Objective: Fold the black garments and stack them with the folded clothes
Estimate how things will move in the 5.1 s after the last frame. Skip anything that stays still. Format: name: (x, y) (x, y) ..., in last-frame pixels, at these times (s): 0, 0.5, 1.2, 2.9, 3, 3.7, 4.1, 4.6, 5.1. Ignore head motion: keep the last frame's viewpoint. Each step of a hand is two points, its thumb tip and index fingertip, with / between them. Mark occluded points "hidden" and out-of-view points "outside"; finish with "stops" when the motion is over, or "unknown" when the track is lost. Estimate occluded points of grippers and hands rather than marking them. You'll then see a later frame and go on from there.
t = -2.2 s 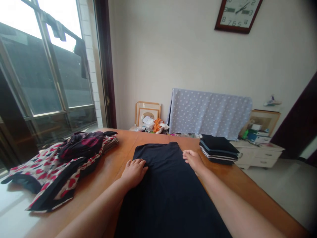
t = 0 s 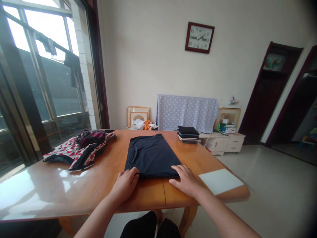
black garment: (150, 157) (152, 156) (150, 156) (151, 179) (151, 177) (148, 158) (148, 158) (149, 159) (149, 162)
left hand: (138, 175)/(139, 176) (140, 177)/(140, 174) (151, 179)/(150, 173) (123, 201)/(122, 203) (124, 198)/(123, 200) (132, 148)/(132, 150) (133, 146)/(133, 148) (135, 143)/(134, 146) (135, 142)/(133, 144)
right hand: (173, 180)/(173, 167) (171, 175)/(167, 172) (167, 170)/(169, 173) (196, 191)/(195, 191) (194, 188)/(192, 187) (165, 145)/(163, 143) (163, 143)/(161, 142) (165, 142)/(166, 144) (165, 143)/(166, 145)

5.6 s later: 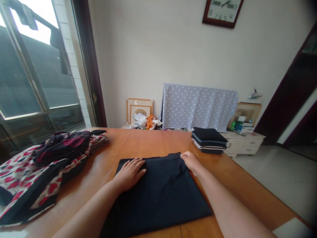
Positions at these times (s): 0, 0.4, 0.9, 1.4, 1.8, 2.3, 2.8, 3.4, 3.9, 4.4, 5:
black garment: (155, 191) (155, 192) (154, 191) (153, 192) (153, 191) (152, 192) (153, 192) (153, 192) (153, 211) (155, 216) (157, 218)

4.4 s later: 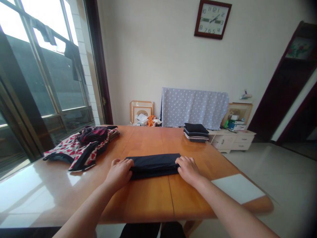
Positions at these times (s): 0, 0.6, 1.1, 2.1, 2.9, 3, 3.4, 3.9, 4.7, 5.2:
left hand: (128, 172)/(131, 170) (130, 178)/(129, 178) (145, 161)/(141, 166) (151, 169)/(145, 160) (143, 170)/(136, 160) (143, 171)/(136, 160) (142, 162)/(140, 156) (151, 173)/(142, 161) stops
right hand: (182, 168)/(177, 165) (184, 172)/(179, 170) (182, 156)/(179, 160) (170, 163)/(174, 155) (170, 164)/(175, 156) (170, 164)/(175, 157) (171, 160)/(173, 152) (163, 174)/(165, 161) (174, 167)/(173, 159) (175, 165)/(176, 157)

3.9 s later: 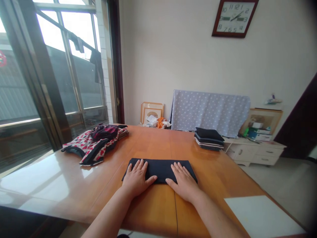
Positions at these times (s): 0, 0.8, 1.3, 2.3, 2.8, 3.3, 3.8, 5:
left hand: (155, 177)/(147, 164) (156, 178)/(147, 163) (156, 178)/(147, 163) (156, 180)/(147, 164) (152, 181)/(143, 164) (158, 161)/(154, 158) (156, 171)/(150, 160) (173, 180)/(168, 164)
right hand: (168, 180)/(172, 166) (181, 174)/(180, 165) (182, 172)/(184, 163) (180, 169)/(183, 163) (180, 170)/(183, 163) (180, 169)/(184, 162) (180, 168)/(184, 161) (185, 172)/(190, 169)

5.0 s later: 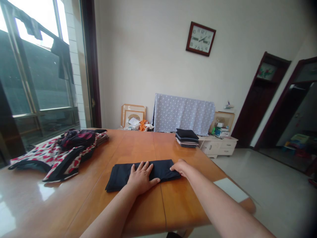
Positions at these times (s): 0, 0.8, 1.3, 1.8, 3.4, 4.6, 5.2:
black garment: (144, 173) (145, 173) (141, 172) (140, 172) (137, 173) (122, 181) (122, 180)
right hand: (170, 171)/(173, 167) (170, 165)/(171, 163) (162, 160)/(162, 158) (159, 159)/(159, 157) (145, 162)/(146, 160) (124, 172)/(123, 170) (120, 170)/(121, 170)

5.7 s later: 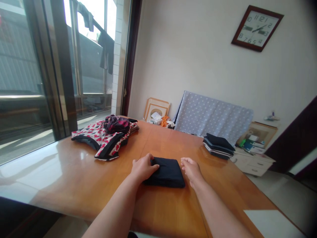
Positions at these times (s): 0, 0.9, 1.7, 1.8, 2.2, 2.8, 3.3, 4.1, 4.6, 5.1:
left hand: (157, 163)/(154, 161) (150, 161)/(151, 158) (168, 164)/(161, 157) (168, 165)/(161, 158) (169, 171)/(161, 160) (171, 172)/(161, 161) (169, 172)/(161, 159) (168, 172)/(161, 160) unknown
right hand: (181, 161)/(181, 161) (153, 171)/(154, 161) (162, 165)/(157, 158) (166, 165)/(162, 158) (168, 169)/(170, 160) (172, 168)/(171, 159) (189, 159)/(184, 159) (188, 156)/(183, 156) (185, 171)/(185, 175) (186, 176)/(179, 159)

